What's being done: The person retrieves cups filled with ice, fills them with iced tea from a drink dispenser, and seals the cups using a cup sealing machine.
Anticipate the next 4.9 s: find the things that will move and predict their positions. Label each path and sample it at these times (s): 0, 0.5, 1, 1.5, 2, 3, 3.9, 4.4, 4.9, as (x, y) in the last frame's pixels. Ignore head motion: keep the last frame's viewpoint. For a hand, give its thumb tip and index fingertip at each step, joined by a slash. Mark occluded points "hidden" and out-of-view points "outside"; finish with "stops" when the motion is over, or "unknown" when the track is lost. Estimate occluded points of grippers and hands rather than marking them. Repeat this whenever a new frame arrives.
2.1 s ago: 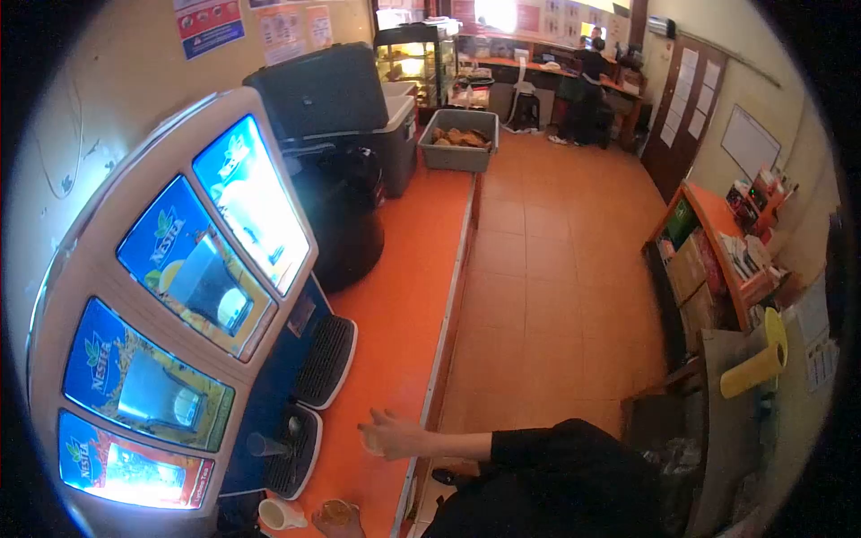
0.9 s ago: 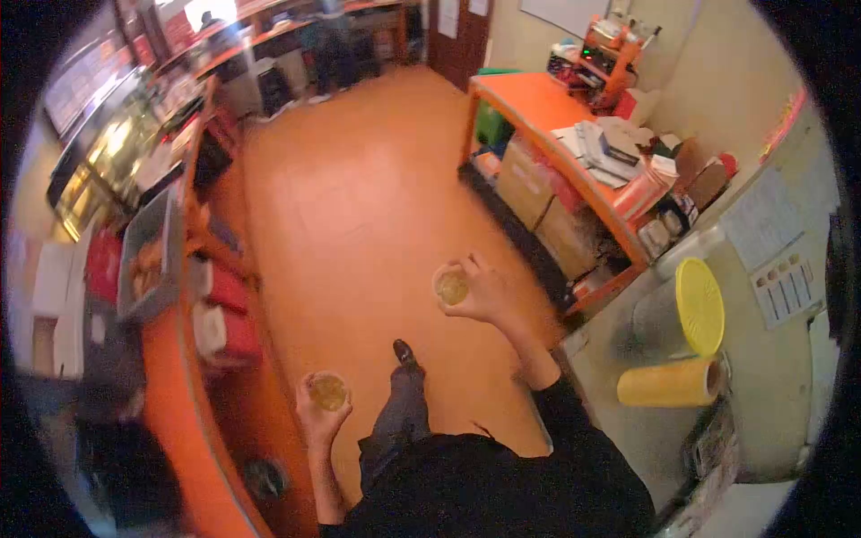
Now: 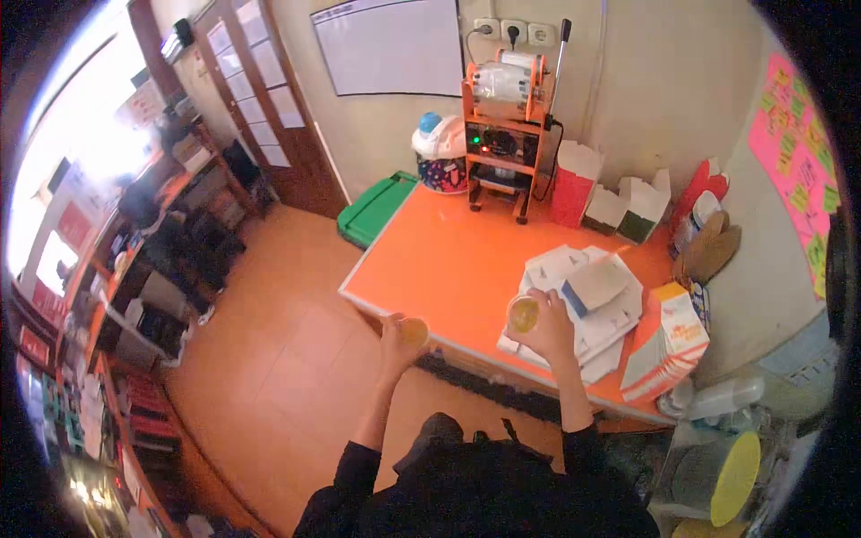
clear plastic cup of iced tea: (523, 315) (505, 242) (507, 239) (519, 239) (502, 181) (494, 191) stops
clear plastic cup of iced tea: (412, 334) (407, 256) stops
sliding metal cup tray of the sealer: (498, 182) (498, 182) (498, 182) (500, 184) (489, 202) (476, 181) (470, 193) (470, 200) (467, 203)
roll of sealing film: (504, 83) (504, 83) (504, 83) (504, 83) (504, 83) (504, 83) (502, 93) (535, 90) (518, 84)
left hand: (429, 343)/(403, 316) (417, 262)/(402, 235) (456, 225)/(463, 207) (490, 186)/(487, 188) (477, 224)/(476, 218) (481, 172)/(469, 150) (525, 181)/(516, 150) (478, 234)/(466, 234) (474, 230)/(467, 230)
right hand: (513, 333)/(533, 295) (486, 244)/(509, 220) (487, 237)/(514, 214) (500, 238)/(525, 217) (484, 183)/(505, 166) (495, 160)/(514, 146) (493, 109)/(481, 72) (510, 72)/(508, 71) (498, 90)/(495, 68)

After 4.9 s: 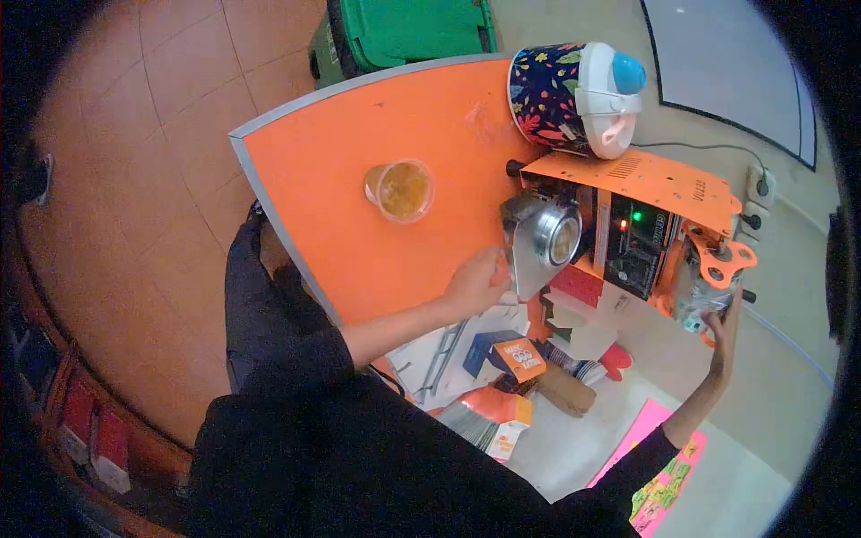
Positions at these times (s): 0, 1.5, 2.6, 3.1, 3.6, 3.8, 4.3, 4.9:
sliding metal cup tray of the sealer: (545, 246) (567, 220) (602, 227) stops
roll of sealing film: (708, 285) (691, 263) (684, 254) (704, 286) stops
sealer lever with black grip: (748, 296) (748, 296) (644, 375) (643, 383) stops
green trash bin lid: (410, 27) (410, 27) (410, 27) (410, 27) (410, 27) (413, 11) outside outside
clear plastic film scrap: (482, 121) (482, 121) (482, 121) (482, 121) (505, 115) (492, 120) (442, 71) hidden
left hand: (509, 280)/(501, 252) (571, 225)/(565, 218) (691, 317)/(714, 320) (694, 366)/(727, 358) outside/(377, 7) (371, 51)/(360, 66) outside/(481, 9) outside/(502, 7)
right hand: (709, 307)/(733, 276) (704, 290)/(735, 265) (637, 403)/(629, 388) (532, 211)/(546, 204) (514, 116)/(515, 110) (501, 121)/(504, 117) (445, 61)/(447, 64) (375, 30)/(414, 40)

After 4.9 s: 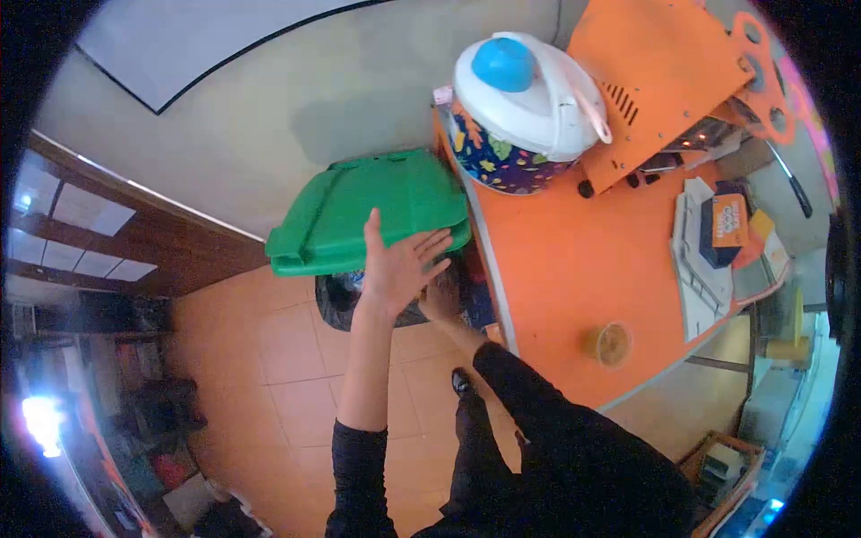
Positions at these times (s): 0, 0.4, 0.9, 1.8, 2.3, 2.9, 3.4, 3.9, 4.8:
clear plastic cup of iced tea: hidden hidden hidden hidden (683, 191) (685, 192) (681, 191) (742, 212) (701, 313)
sliding metal cup tray of the sealer: (677, 164) (677, 164) (677, 164) (686, 172) (698, 214) (674, 215) (666, 218) (669, 209) (669, 209)
green trash bin lid: (370, 213) (388, 244) (422, 251) stops
left hand: (372, 211)/(438, 229) (418, 296)/(443, 300) (619, 232)/(612, 221) (679, 191)/(670, 185) (698, 269)/(679, 245) (643, 219)/(652, 197) (634, 222)/(647, 201) (712, 246)/(673, 218) (727, 329)/(696, 362)
right hand: (422, 295)/(434, 261) (623, 354)/(624, 342) (813, 192)/(803, 195) unknown

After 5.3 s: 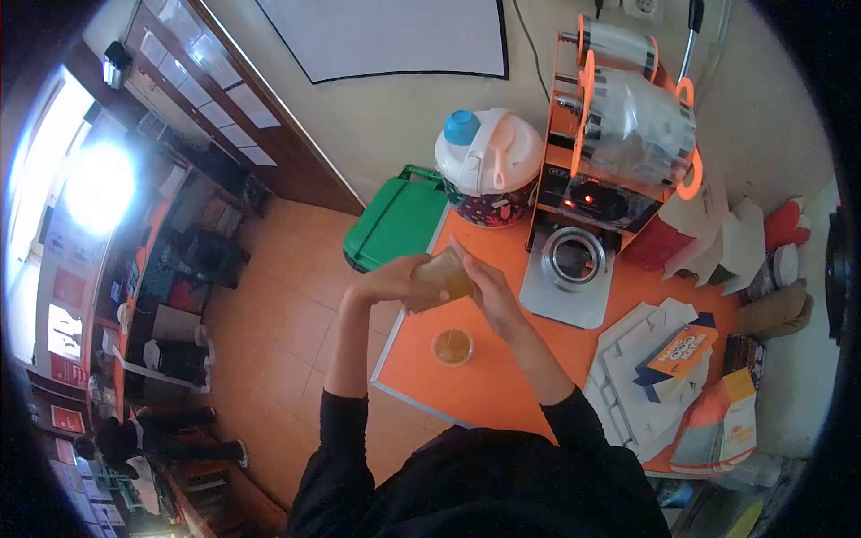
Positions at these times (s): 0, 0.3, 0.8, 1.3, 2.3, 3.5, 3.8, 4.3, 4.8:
clear plastic cup of iced tea: (443, 276) (449, 249) (469, 251) stops
clear plastic cup of iced tea: (452, 347) (452, 347) (452, 347) (456, 344) (572, 256) (483, 292) (483, 292) (483, 292) hidden
sliding metal cup tray of the sealer: (568, 276) (568, 276) (568, 276) (568, 276) (563, 278) (571, 272) (573, 269) (579, 244) (578, 238)
roll of sealing film: (638, 128) (638, 128) (638, 128) (638, 128) (638, 128) (596, 145) (623, 143) (644, 136) (631, 136)
left hand: (446, 295)/(438, 276) (460, 277)/(455, 238) (477, 267)/(470, 235) (470, 275)/(454, 241) (550, 329)/(551, 319) (555, 314)/(561, 310) (557, 311)/(561, 306) (565, 277)/(566, 269) (570, 242)/(573, 241)
right hand: (471, 255)/(453, 240) (461, 256)/(466, 253) (462, 275)/(468, 263) (454, 360)/(449, 323) (562, 268)/(589, 232) (602, 179)/(580, 83) (614, 138)/(596, 74) (643, 104)/(626, 86) (628, 125)/(601, 94)

